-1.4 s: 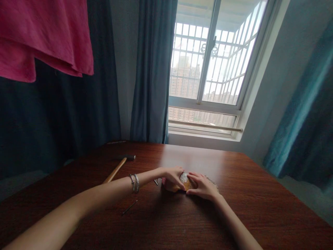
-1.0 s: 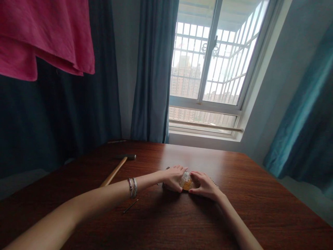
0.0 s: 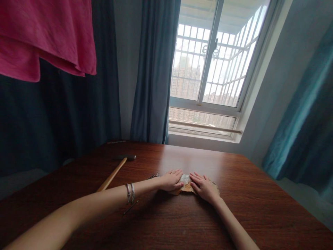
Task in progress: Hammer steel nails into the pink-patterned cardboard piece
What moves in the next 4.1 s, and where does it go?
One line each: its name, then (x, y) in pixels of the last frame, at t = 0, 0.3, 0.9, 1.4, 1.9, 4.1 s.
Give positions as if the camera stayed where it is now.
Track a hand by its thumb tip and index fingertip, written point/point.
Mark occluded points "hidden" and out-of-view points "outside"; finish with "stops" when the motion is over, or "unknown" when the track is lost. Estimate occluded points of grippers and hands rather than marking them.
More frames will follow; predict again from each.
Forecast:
pink-patterned cardboard piece: (188, 184) (189, 184) (191, 190) (191, 196) (191, 199) (202, 201)
left hand: (184, 185)/(184, 174) (187, 188)/(183, 173) (188, 190)/(182, 172) (188, 190)/(183, 173) (161, 168)/(163, 168) unknown
right hand: (192, 184)/(189, 176) (192, 184)/(191, 171) (192, 183)/(194, 173) (193, 183)/(194, 171) (201, 177)/(199, 168) (181, 176)/(179, 175)

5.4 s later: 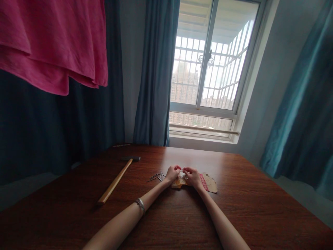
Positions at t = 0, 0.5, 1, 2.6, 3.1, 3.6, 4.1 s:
wooden-handled hammer: (118, 178) (118, 178) (118, 178) (184, 166) (203, 181) stops
right hand: (184, 171)/(182, 170) (184, 173)/(182, 174) (152, 171)/(152, 167) (180, 164)/(179, 166) (203, 183)/(201, 185) (201, 181)/(202, 186) (201, 181)/(203, 186)

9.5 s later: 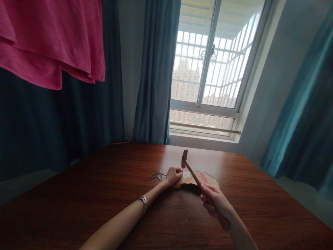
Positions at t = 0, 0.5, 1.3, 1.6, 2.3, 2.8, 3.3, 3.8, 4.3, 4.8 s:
pink-patterned cardboard piece: (194, 179) (194, 179) (194, 179) (194, 179) (194, 179) (194, 179) (192, 177) (192, 177) (188, 175) (187, 174)
wooden-handled hammer: (201, 186) (202, 184) (201, 185) (203, 178) (209, 175) (212, 173) stops
steel nail: (183, 172) (183, 171) (183, 171) (183, 170) (181, 165) (181, 164) (185, 156) stops
left hand: (182, 173)/(184, 173) (182, 173)/(183, 174) (182, 173)/(183, 173) (182, 173)/(183, 173) (180, 169)/(181, 170) (179, 169)/(181, 165) (179, 183)/(182, 166) (180, 184)/(181, 171) (180, 182)/(182, 169) (180, 181)/(183, 165)
right hand: (200, 183)/(201, 190) (201, 181)/(203, 187) (200, 182)/(201, 188) (202, 178)/(199, 179) unknown

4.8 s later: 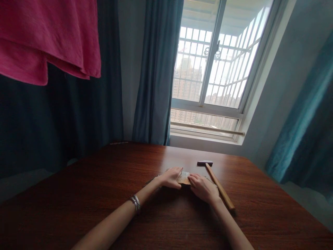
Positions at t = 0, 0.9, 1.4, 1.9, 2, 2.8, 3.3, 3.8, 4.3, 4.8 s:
pink-patterned cardboard piece: (188, 180) (189, 177) (191, 174) (190, 176) (190, 176) (191, 175) (190, 173) (191, 172) (189, 179) (189, 178)
left hand: (180, 188)/(184, 170) (180, 181)/(185, 165) (178, 184)/(181, 183) (178, 182)/(180, 182) (179, 183)/(181, 184) (179, 177)/(177, 171) unknown
right hand: (193, 186)/(188, 180) (193, 180)/(188, 173) (195, 178)/(190, 171) (194, 178)/(189, 173) (193, 179)/(189, 174) (195, 178)/(190, 172) (187, 178)/(187, 169) (195, 176)/(190, 168) (192, 186)/(189, 183) (188, 186)/(186, 179)

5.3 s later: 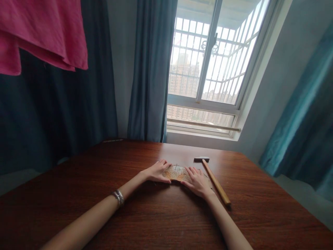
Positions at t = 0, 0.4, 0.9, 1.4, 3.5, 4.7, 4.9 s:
steel nail: hidden hidden hidden hidden (170, 167) (181, 168) (181, 168)
left hand: (170, 184)/(173, 165) (171, 180)/(172, 169) (172, 180)/(174, 168) (150, 172)/(150, 173) unknown
right hand: (183, 183)/(185, 168) (184, 183)/(184, 170) (186, 179)/(185, 172) (185, 179)/(185, 173) (177, 174)/(170, 170) (183, 165)/(181, 166) (182, 166)/(180, 167)

